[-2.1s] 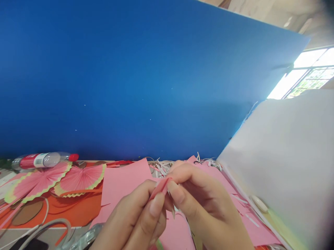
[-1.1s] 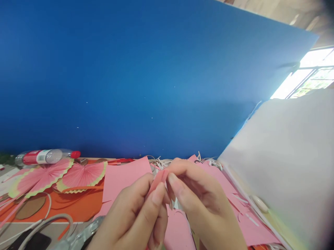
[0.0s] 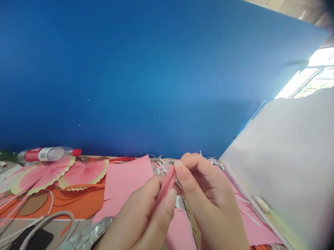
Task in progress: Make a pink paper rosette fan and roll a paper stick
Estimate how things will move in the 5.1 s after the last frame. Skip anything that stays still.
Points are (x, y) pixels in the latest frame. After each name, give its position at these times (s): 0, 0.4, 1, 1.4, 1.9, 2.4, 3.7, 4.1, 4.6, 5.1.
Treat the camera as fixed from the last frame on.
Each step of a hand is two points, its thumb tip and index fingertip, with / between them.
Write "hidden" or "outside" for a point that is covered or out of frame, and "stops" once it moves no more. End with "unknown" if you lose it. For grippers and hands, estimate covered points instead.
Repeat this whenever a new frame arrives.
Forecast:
folded pink paper strip: (168, 183) (169, 178) (168, 178) (170, 175) (172, 174) (171, 174) (174, 171) (173, 169) (178, 168) (177, 163)
left hand: (179, 190)/(183, 191) (179, 205)/(180, 208) (181, 201)/(179, 204) (181, 190)/(185, 202) (180, 185)/(187, 208) (181, 189)/(183, 202) (183, 189)/(181, 220) (181, 191)/(180, 212) (186, 189)/(169, 214) (185, 189)/(167, 217)
right hand: (178, 164)/(177, 182) (177, 164)/(179, 183) (176, 164)/(177, 184) (174, 164)/(178, 187) (177, 164)/(177, 186) (175, 164)/(177, 185) (174, 165)/(179, 186) (174, 166)/(179, 188) (176, 167)/(182, 189) (176, 165)/(178, 188)

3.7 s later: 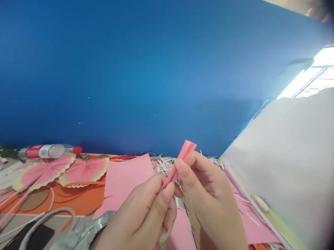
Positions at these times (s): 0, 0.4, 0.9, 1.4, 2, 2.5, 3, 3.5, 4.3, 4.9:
folded pink paper strip: (176, 169) (175, 166) (180, 166) (179, 161) (182, 162) (185, 159) (190, 153) (185, 152) (192, 148) (181, 143)
left hand: (185, 187)/(183, 217) (183, 189)/(182, 210) (188, 187)/(170, 212) (187, 187)/(168, 215) (188, 192)/(177, 220) (190, 192)/(184, 208) (194, 195)/(184, 216) (195, 187)/(191, 221) (176, 186)/(183, 207) (178, 187)/(178, 219)
right hand: (176, 163)/(180, 184) (176, 163)/(180, 186) (178, 164)/(183, 187) (177, 163)/(179, 185) (179, 162)/(187, 186) (178, 164)/(180, 185) (178, 162)/(183, 185) (176, 162)/(185, 187) (176, 161)/(182, 180) (172, 166)/(178, 188)

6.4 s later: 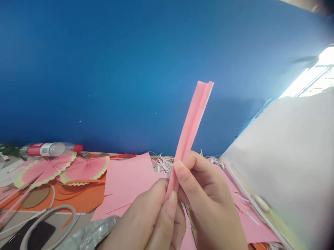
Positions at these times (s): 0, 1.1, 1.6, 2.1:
folded pink paper strip: (187, 140) (188, 128) (190, 125) (208, 122)
left hand: (184, 202)/(182, 227) (179, 187)/(178, 206) (178, 188)/(173, 225) (180, 196)/(179, 205)
right hand: (177, 160)/(185, 185) (174, 162)/(176, 181) (173, 163)/(178, 184) (182, 160)/(182, 183)

